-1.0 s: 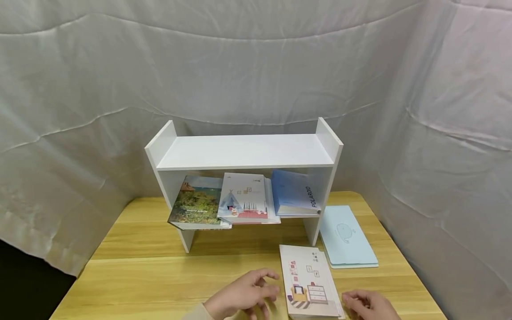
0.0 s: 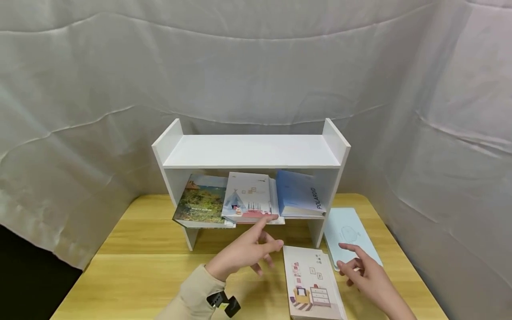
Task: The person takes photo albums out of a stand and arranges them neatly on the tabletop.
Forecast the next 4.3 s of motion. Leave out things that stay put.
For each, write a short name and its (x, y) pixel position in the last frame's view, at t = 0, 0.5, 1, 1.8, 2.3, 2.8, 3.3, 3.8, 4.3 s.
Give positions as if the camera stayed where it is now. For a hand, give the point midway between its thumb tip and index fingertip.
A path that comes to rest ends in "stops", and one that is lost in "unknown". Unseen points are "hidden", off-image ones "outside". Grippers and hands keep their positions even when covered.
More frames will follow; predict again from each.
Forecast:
blue Polaroid photo album: (300, 194) (300, 194) (300, 194) (299, 193) (300, 193) (300, 196) (301, 201) (303, 206) (304, 206)
left hand: (283, 227) (283, 216) (284, 213) (286, 215) (286, 216) (288, 221) (288, 225) (289, 230) (286, 232)
right hand: (338, 253) (328, 234) (323, 226) (319, 222) (320, 222) (321, 227) (322, 230) (324, 235) (332, 230)

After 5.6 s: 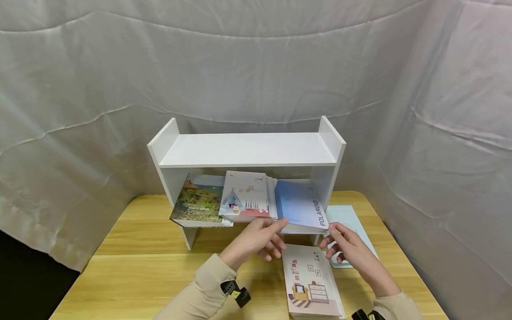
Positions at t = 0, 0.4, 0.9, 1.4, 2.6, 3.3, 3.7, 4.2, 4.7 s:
blue Polaroid photo album: (301, 205) (302, 208) (303, 212) (302, 218) (290, 245) (286, 263) (282, 269) (269, 270) (257, 272)
left hand: (289, 226) (288, 232) (286, 240) (283, 250) (271, 280) (266, 299) (261, 306) (250, 308) (238, 309)
right hand: (327, 229) (328, 232) (328, 237) (326, 246) (317, 275) (310, 294) (306, 298) (292, 299) (283, 303)

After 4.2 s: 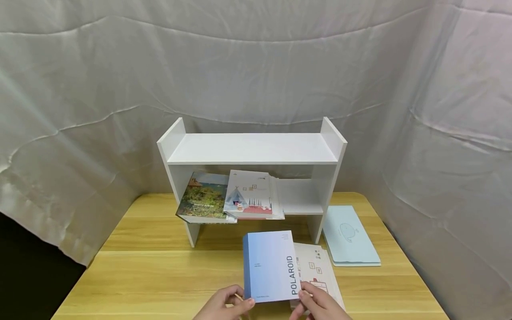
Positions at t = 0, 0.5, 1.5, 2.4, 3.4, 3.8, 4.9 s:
blue Polaroid photo album: (271, 266) (260, 268) (251, 274) stops
left hand: (253, 302) (241, 303) (231, 307) (224, 310) (223, 309) (228, 310) (224, 266)
right hand: (294, 294) (285, 298) (267, 298) (261, 301) unknown

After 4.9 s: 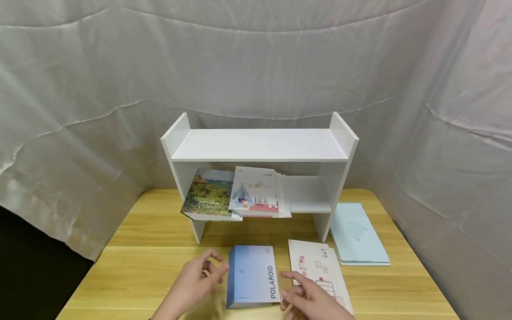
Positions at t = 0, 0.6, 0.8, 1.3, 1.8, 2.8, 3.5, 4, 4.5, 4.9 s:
white photo album with tent illustration: (258, 190) (258, 190) (258, 190) (258, 190) (258, 190) (258, 190) (261, 192) (265, 198) (272, 205) (278, 211)
left hand: (229, 264) (224, 234) (225, 230) (226, 225) (230, 214) (238, 207) (240, 208) (243, 215) (249, 225) (252, 232)
right hand: (282, 282) (287, 262) (289, 256) (291, 245) (291, 230) (289, 221) (289, 221) (295, 228) (304, 236) (312, 241)

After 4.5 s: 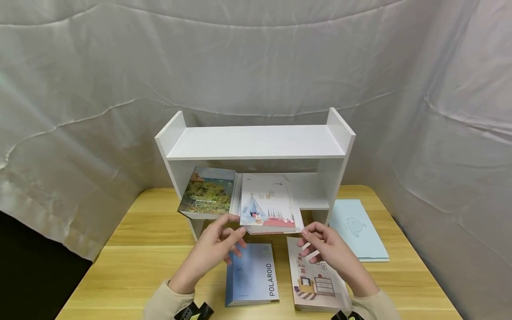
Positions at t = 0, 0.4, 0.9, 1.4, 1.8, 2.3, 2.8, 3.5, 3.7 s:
white photo album with tent illustration: (270, 203) (276, 209) (274, 210) (273, 211) (270, 213) (264, 220) (252, 228) (235, 250) (231, 256)
left hand: (247, 224) (250, 231) (254, 234) (254, 234) (250, 238) (243, 247) (231, 257) (213, 279) (209, 286)
right hand: (302, 233) (310, 238) (308, 239) (308, 241) (304, 246) (298, 254) (289, 264) (273, 288) (269, 295)

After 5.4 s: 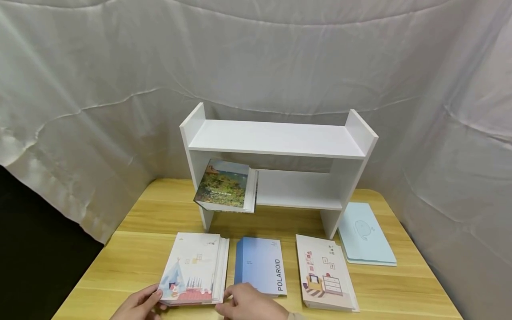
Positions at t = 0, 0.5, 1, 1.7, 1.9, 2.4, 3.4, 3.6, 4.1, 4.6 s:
white photo album with tent illustration: (195, 268) (197, 267) (198, 266) (202, 261) stops
left hand: (169, 290) (169, 286) (173, 290) (175, 283) (175, 282) (174, 277) (185, 247) (188, 238) (197, 219) (205, 208)
right hand: (221, 309) (221, 314) (224, 312) (219, 309) (219, 304) (220, 291) (231, 265) (234, 258) (244, 240) (250, 224)

